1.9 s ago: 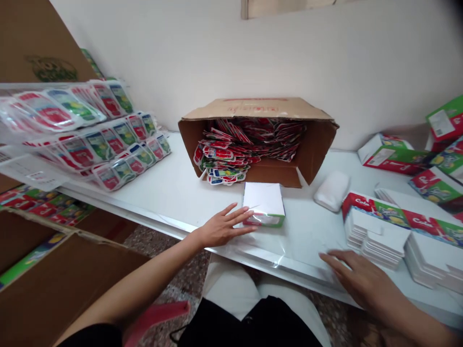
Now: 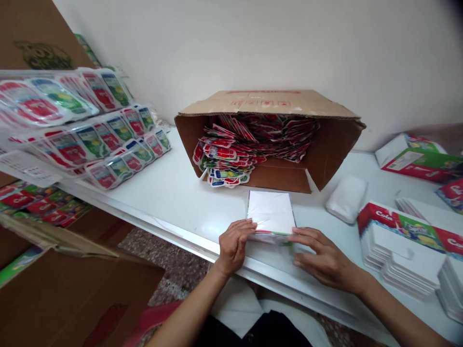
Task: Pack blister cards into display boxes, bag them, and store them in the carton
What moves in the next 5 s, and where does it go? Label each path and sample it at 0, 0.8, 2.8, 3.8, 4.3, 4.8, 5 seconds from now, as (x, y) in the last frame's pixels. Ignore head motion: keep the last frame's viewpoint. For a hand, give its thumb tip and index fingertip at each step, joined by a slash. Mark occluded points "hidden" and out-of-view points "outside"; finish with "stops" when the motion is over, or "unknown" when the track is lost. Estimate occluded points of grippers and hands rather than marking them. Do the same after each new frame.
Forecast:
left hand: (244, 237)/(256, 233) (244, 218)/(243, 231) unknown
right hand: (302, 261)/(298, 263) (306, 232)/(306, 246) unknown

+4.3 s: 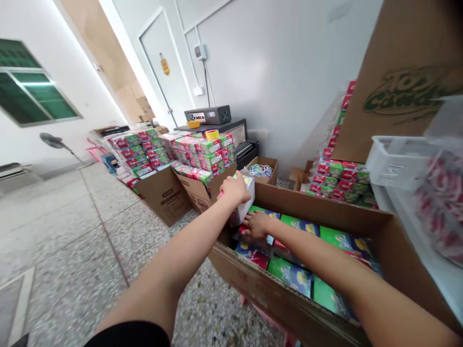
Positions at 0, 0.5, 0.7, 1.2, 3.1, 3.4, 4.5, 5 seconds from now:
left hand: (247, 197)/(237, 171) (247, 202)/(241, 176) (246, 202)/(240, 176) (248, 204)/(241, 181) (346, 300)/(330, 296) (335, 300)/(325, 293) unknown
right hand: (245, 233)/(241, 226) (247, 237)/(243, 227) (246, 236)/(244, 228) (246, 242)/(245, 234) (421, 316)/(419, 297) (419, 300)/(418, 291) unknown

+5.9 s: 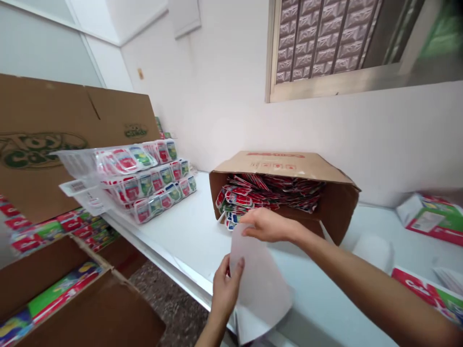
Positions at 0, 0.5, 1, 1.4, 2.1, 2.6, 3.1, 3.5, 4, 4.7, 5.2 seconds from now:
open empty display box: (259, 284) (217, 251) (217, 244) stops
stack of blister cards: hidden hidden (283, 208) (300, 245) (296, 277) (299, 278) (290, 279) (290, 276) (294, 286) (288, 271) (284, 269)
left hand: (242, 259)/(243, 256) (197, 231)/(197, 230) unknown
right hand: (245, 233)/(246, 233) (261, 193)/(263, 189) (290, 221)/(283, 217) (304, 269)/(298, 265) (302, 237)/(302, 234) (310, 285)/(302, 274) (295, 261)/(292, 247) (305, 261)/(292, 264) (293, 262)/(287, 253) (297, 281)/(292, 270) (289, 212)/(284, 216)

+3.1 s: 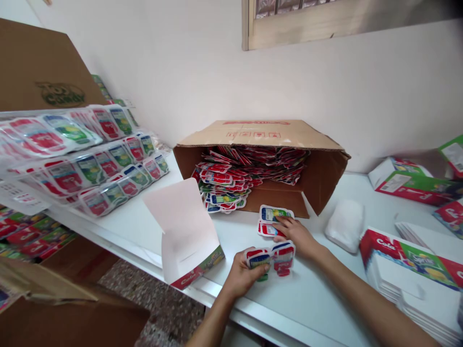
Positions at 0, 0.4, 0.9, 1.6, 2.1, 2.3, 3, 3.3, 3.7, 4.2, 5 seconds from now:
stack of blister cards: (271, 259) (271, 256) (275, 267) (269, 252) (265, 251) (263, 250) (266, 250) (269, 253) (273, 257) (269, 248) (278, 261)
left hand: (269, 268)/(268, 262) (268, 263)/(256, 233) (270, 271)/(263, 259) (265, 264)/(252, 233) (264, 259)/(258, 255) (263, 259)/(257, 256) (265, 258)/(260, 251) (265, 259)/(254, 237) (271, 271)/(265, 249) (268, 265)/(262, 254) (272, 274)/(262, 236)
right hand: (276, 237)/(273, 223) (287, 240)/(273, 243) (274, 239)/(269, 230) (278, 260)/(274, 248) (270, 190)/(265, 193) (261, 157)/(260, 154) (281, 221)/(276, 221) (280, 253)/(274, 251) (273, 218)/(270, 202) (281, 234)/(270, 231) (285, 269)/(278, 254)

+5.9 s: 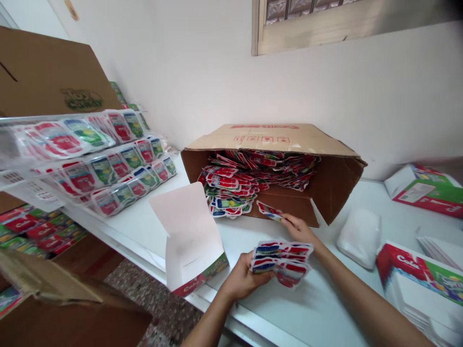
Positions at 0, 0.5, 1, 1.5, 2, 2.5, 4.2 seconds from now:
stack of blister cards: (281, 261) (278, 259) (280, 259) (275, 253) (276, 257) (280, 260) (283, 256)
left hand: (277, 277)/(277, 266) (274, 273)/(265, 244) (280, 281)/(263, 238) (277, 267)/(275, 248) (275, 271)/(278, 258) (277, 276)/(277, 260) (278, 276)/(266, 237)
right hand: (280, 223)/(274, 220) (289, 280)/(277, 254) (287, 277)/(280, 243) (291, 219)/(280, 217) (290, 190)/(287, 192) (289, 227)/(290, 231) (298, 241)/(281, 241)

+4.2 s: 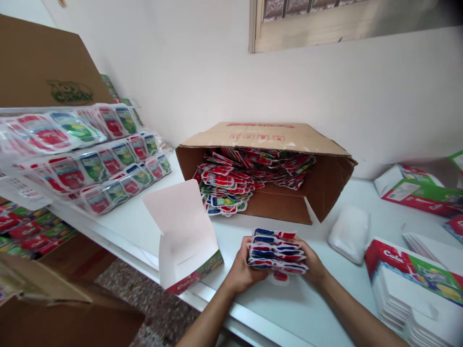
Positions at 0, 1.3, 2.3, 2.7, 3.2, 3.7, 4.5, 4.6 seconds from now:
left hand: (272, 273)/(261, 235) (269, 274)/(262, 238) (269, 271)/(266, 243) (270, 271)/(265, 239) (270, 270)/(268, 241) (270, 273)/(266, 237) (268, 274)/(260, 235) (268, 274)/(256, 234)
right hand: (292, 239)/(276, 239) (294, 237)/(290, 241) (285, 195)/(284, 197) (289, 234)/(281, 243) (283, 185)/(279, 188) (291, 217)/(290, 220) (261, 229)/(262, 233) (260, 232)/(260, 236)

